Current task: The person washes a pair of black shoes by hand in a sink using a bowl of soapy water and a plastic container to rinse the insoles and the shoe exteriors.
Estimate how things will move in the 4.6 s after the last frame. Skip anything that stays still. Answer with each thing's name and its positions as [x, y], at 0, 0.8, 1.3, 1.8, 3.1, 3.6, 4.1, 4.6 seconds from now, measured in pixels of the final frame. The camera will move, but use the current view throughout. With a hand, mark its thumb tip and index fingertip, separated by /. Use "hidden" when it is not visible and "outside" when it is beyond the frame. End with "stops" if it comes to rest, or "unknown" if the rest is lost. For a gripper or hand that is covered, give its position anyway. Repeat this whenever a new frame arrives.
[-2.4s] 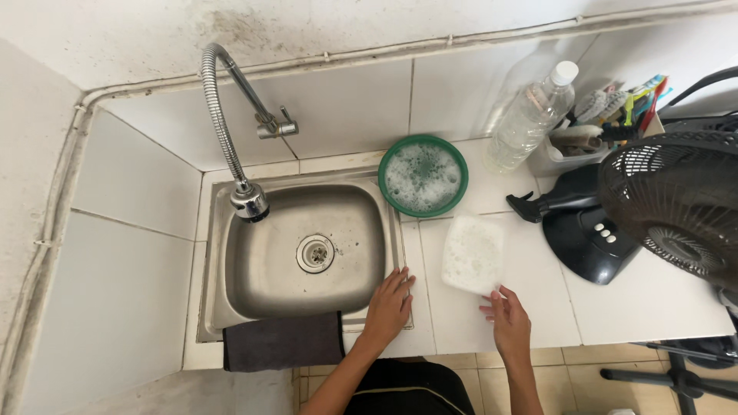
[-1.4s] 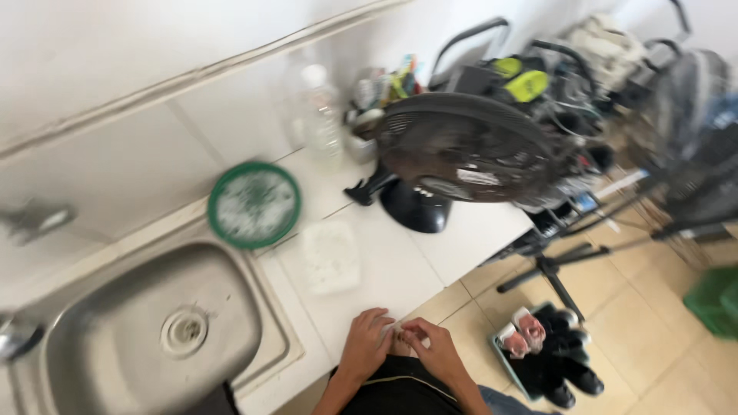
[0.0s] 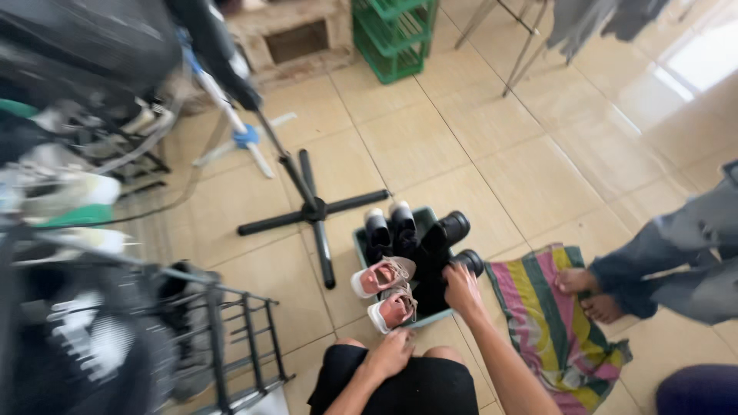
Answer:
black slip-on shoe: [439, 242] [480, 229] [568, 377] outside hidden hidden hidden hidden
black slip-on shoe: [452, 277] [457, 266] outside outside hidden hidden hidden hidden
left hand: [424, 343]/[424, 333] [404, 305]/[403, 294] unknown
right hand: [449, 286]/[441, 279] [463, 245]/[464, 259] unknown

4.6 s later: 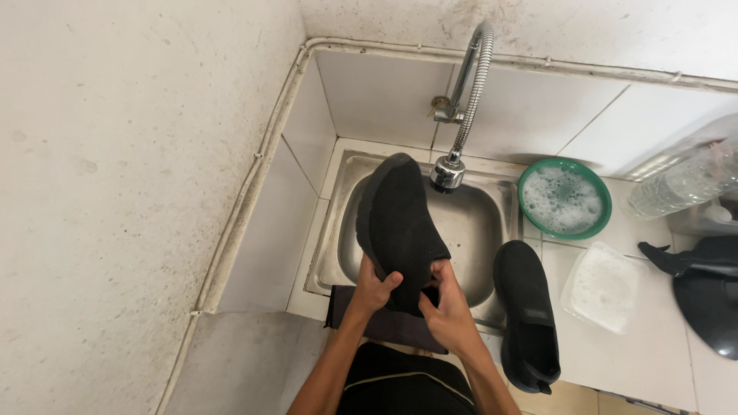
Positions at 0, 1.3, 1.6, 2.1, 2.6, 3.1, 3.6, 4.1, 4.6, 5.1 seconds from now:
black slip-on shoe: [402, 233] [413, 246] [408, 242] [398, 235] [397, 231] [395, 232] [399, 230] [391, 235] [392, 252] [399, 292]
left hand: [401, 280]/[387, 237] [408, 289]/[403, 258] [405, 283]/[397, 252] [399, 274]/[380, 240] [398, 268]/[381, 234] [394, 274]/[378, 236] [404, 273]/[387, 239] [389, 260]/[373, 233] [373, 249]/[387, 265] [430, 310]/[434, 307]
right hand: [422, 299]/[422, 284] [429, 314]/[429, 283] [424, 310]/[417, 278] [423, 288]/[410, 262] [421, 287]/[419, 281] [418, 293]/[406, 273] [427, 289]/[417, 280] [409, 274]/[400, 255] [435, 293]/[442, 267] [441, 304]/[438, 310]

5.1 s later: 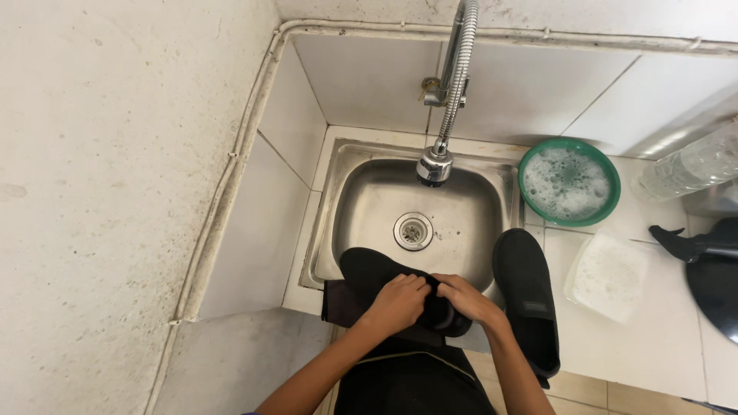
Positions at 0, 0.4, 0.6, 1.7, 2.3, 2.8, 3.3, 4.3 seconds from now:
black slip-on shoe: [394, 286] [393, 285] [392, 288] [394, 285] [394, 284] [391, 285] [393, 283] [375, 287]
left hand: [426, 303]/[431, 300] [428, 330]/[427, 305] [426, 334]/[430, 301] [439, 321]/[435, 289] [437, 313]/[429, 292] [439, 323]/[433, 302] [445, 336]/[431, 318] [428, 332]/[426, 284]
right hand: [437, 296]/[435, 303] [441, 302]/[421, 286] [443, 305]/[422, 288] [441, 292]/[424, 280] [439, 294]/[424, 285] [439, 292]/[423, 287] [439, 291]/[425, 287] [439, 311]/[449, 327]

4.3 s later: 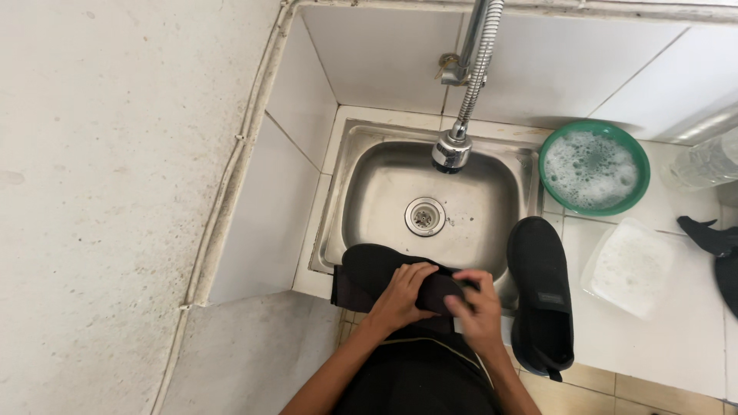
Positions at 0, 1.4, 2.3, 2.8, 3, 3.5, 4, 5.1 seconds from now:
black slip-on shoe: [386, 274] [348, 258] [332, 269] [316, 267] stops
black slip-on shoe: [541, 295] [541, 295] [541, 292] [495, 287] [471, 276] [472, 284] [476, 288] [480, 293]
black insole: [442, 293] [395, 224] [403, 228] stops
left hand: [438, 321]/[438, 274] [352, 300]/[357, 304] [299, 299]/[311, 278] [419, 367]/[423, 286] [431, 329]/[433, 277] [419, 321]/[434, 270] stops
right hand: [451, 302]/[461, 318] [413, 241]/[414, 240] [538, 331]/[530, 317] [473, 312]/[479, 308] [441, 313]/[435, 277] [460, 301]/[447, 293] [455, 312]/[443, 299] [441, 297]/[444, 292]

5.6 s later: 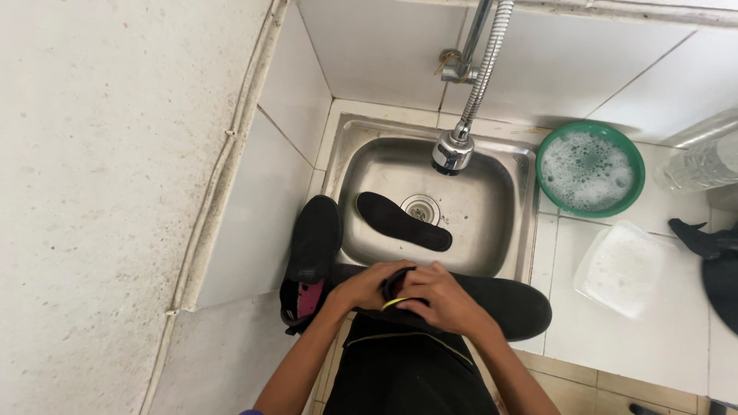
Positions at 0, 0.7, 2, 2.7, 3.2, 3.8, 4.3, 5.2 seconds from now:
black slip-on shoe: [310, 262] [310, 262] [309, 253] [433, 258] outside outside [700, 315] outside
black slip-on shoe: [479, 304] [476, 314] [367, 259] [493, 292] outside outside outside outside
black insole: [398, 304] [485, 245] [405, 225] stops
left hand: [400, 318]/[423, 272] [428, 335]/[447, 290] [347, 286]/[326, 295] [434, 330]/[437, 309] outside [723, 381]/[713, 355] [673, 372]/[674, 354] [696, 363]/[690, 356]
right hand: [400, 311]/[403, 310] [540, 250]/[557, 248] [369, 296]/[392, 266] [443, 326]/[474, 306] outside [730, 375]/outside outside outside

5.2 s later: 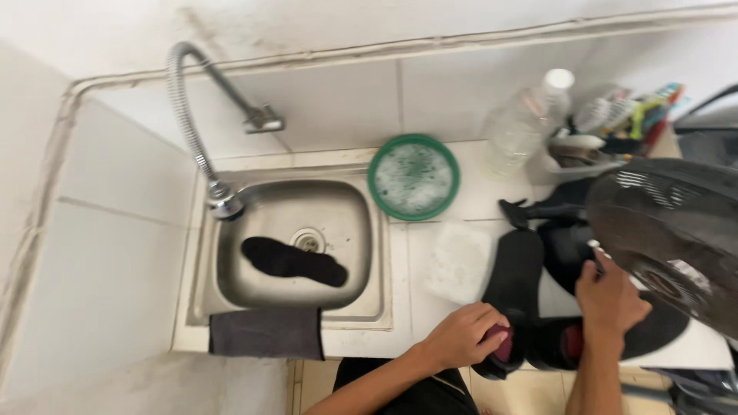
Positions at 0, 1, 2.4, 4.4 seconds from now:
black slip-on shoe: [512, 294] [484, 294] stops
black insole: hidden [263, 244] [343, 244] [343, 244]
black insole: [294, 262] [289, 269] [253, 269] hidden
left hand: [504, 338]/[503, 333] [288, 264]/[281, 276] [241, 285]/[246, 283] unknown
right hand: [591, 270]/[597, 258] [274, 273]/[292, 274] [309, 197]/[311, 188] [305, 284]/[309, 277]

